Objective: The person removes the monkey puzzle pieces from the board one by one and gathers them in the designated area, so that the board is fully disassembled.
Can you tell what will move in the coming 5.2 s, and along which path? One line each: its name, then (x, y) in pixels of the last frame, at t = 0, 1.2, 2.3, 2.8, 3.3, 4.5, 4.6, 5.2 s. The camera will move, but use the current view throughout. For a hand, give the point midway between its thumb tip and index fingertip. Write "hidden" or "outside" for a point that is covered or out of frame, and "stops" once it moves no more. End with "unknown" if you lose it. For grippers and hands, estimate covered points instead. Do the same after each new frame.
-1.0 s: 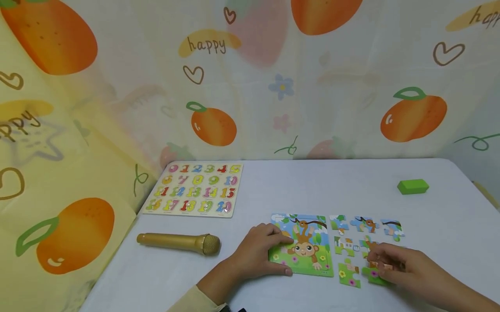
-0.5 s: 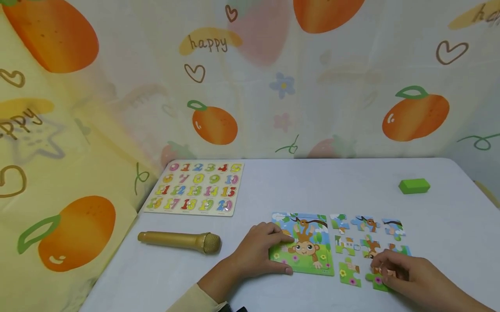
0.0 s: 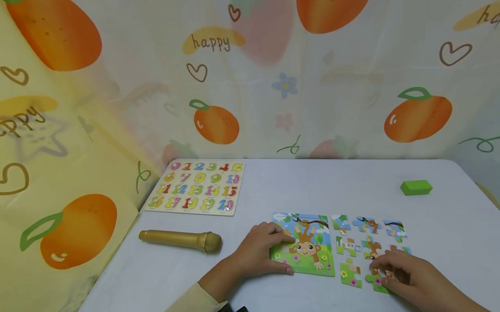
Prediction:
green puzzle piece with monkey hand: (323, 264) (323, 264) (323, 264) (323, 264) (321, 264) (323, 261) (324, 258) (357, 267)
right hand: (370, 273) (357, 264) (318, 250) (312, 250) (309, 253) (317, 252) (320, 253) (351, 260)

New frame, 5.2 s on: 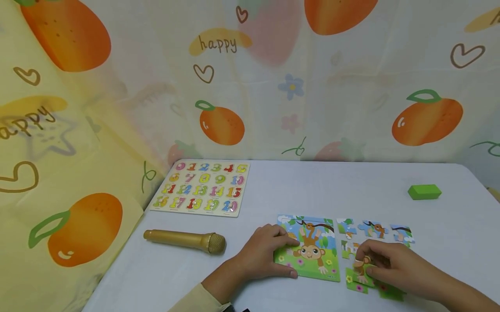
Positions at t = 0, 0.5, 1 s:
green puzzle piece with monkey hand: (363, 272) (401, 285) (428, 298)
right hand: (356, 265) (393, 276) (417, 287)

